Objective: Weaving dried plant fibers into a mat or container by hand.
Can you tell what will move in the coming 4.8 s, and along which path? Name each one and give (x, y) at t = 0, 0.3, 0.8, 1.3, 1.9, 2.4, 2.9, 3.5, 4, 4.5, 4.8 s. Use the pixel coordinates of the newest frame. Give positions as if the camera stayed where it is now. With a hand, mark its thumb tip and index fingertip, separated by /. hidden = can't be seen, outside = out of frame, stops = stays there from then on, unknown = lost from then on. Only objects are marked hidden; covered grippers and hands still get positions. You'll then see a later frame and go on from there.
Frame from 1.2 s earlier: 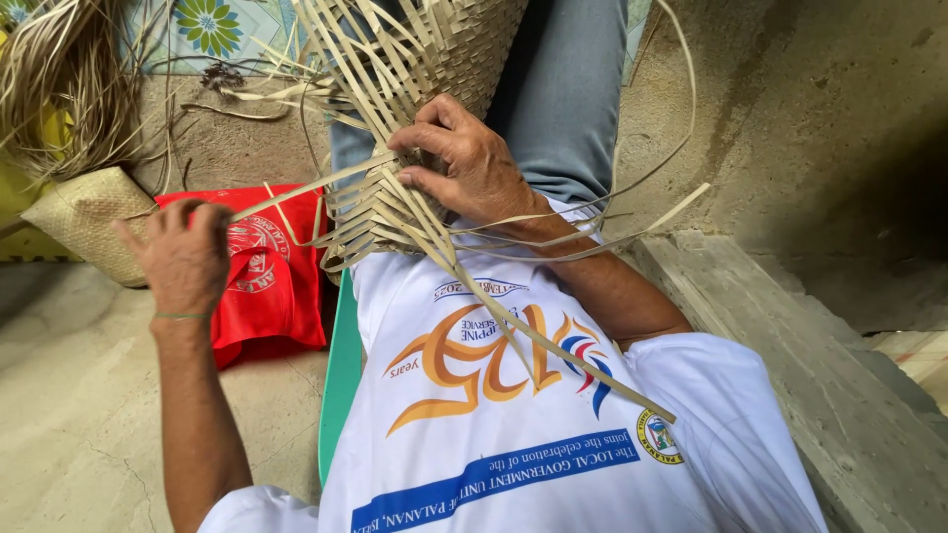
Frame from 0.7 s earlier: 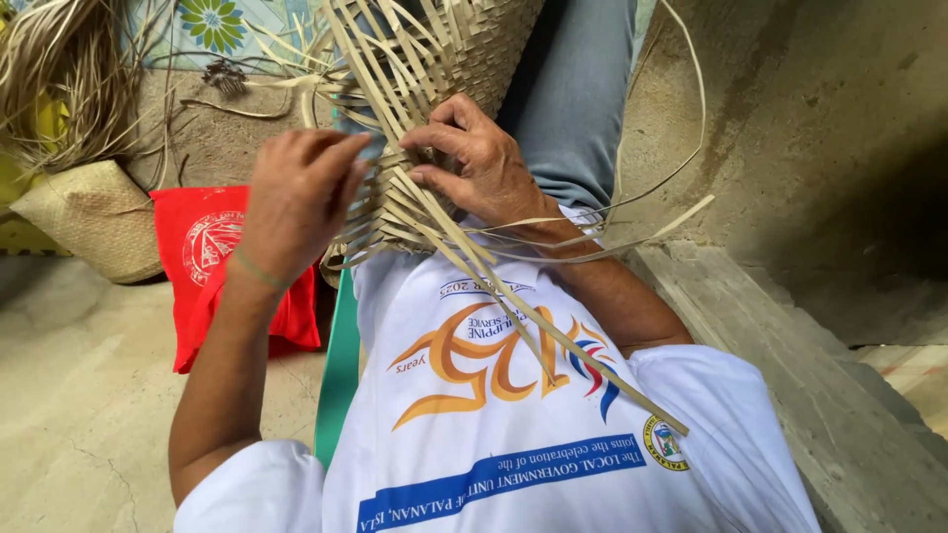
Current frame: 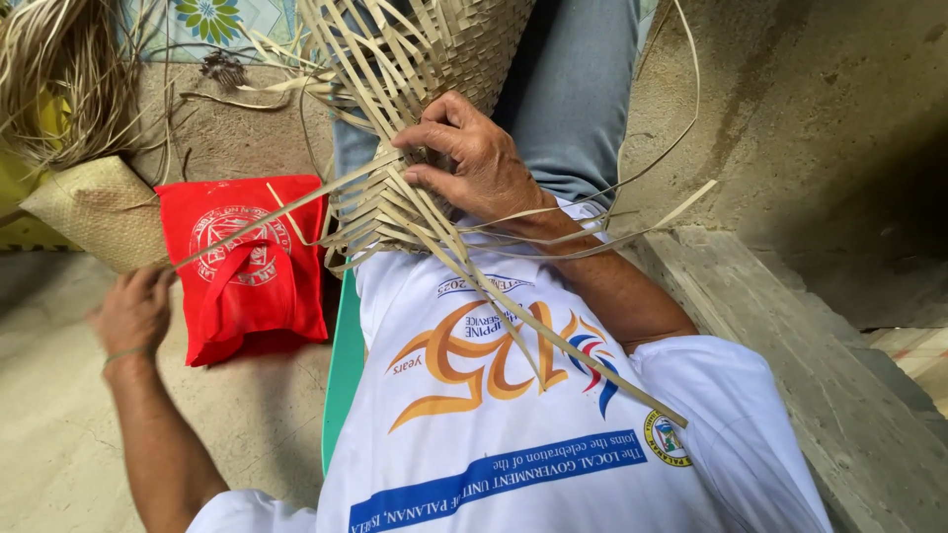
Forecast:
left hand: (167, 279)/(163, 282) (102, 198)/(110, 209) (385, 169)/(370, 177) (381, 172)/(385, 173) (393, 165)/(386, 172) (393, 160)/(388, 159) (394, 148)/(393, 158) (400, 150)/(378, 141) (402, 148)/(395, 136) (410, 182)/(408, 165) (391, 148)/(381, 151)
right hand: (409, 177)/(400, 146) (408, 178)/(396, 151) (430, 191)/(404, 156) (393, 159)/(394, 150) (383, 143)/(376, 128) (393, 144)/(407, 135) (436, 190)/(422, 190) (414, 149)/(398, 127) (478, 198)/(449, 154) (412, 144)/(401, 134) (420, 159)/(403, 145)

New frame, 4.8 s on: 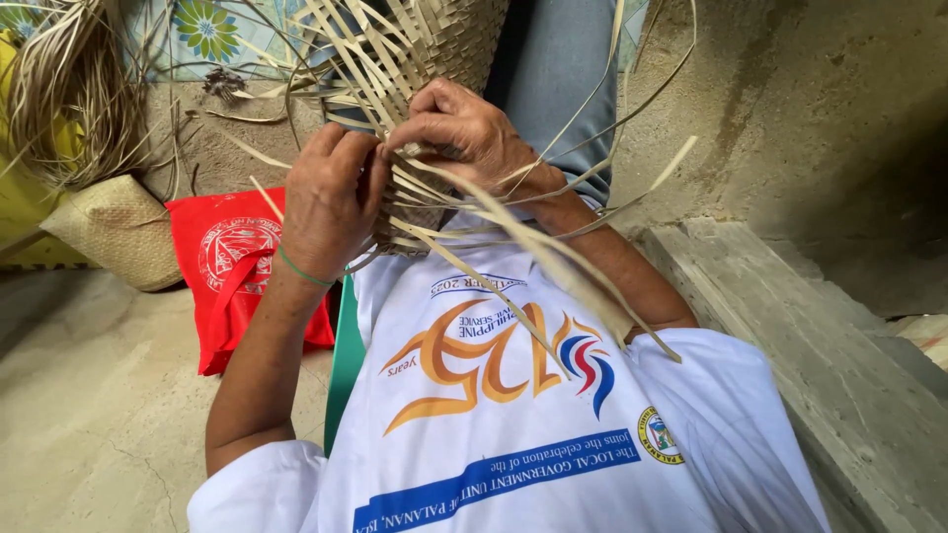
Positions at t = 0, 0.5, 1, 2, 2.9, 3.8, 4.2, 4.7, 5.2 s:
partly woven palm-leaf basket: (415, 71) (417, 70) (419, 71) (422, 79) (421, 71) (421, 43) outside outside (462, 37)
left hand: (385, 150)/(375, 154) (385, 158)/(396, 157) (393, 152)/(387, 154) (397, 137)/(391, 153) (404, 145)/(387, 141) (390, 138)/(368, 140) (388, 128)/(375, 136) (385, 139)/(394, 135) (424, 137)/(418, 137)
right hand: (415, 159)/(397, 147) (401, 152)/(413, 148) (389, 122)/(383, 106) (452, 175)/(438, 186) (421, 147)/(435, 131) (412, 151)/(396, 133) (398, 116)/(401, 110) (406, 141)/(393, 128) (435, 99)/(430, 78)

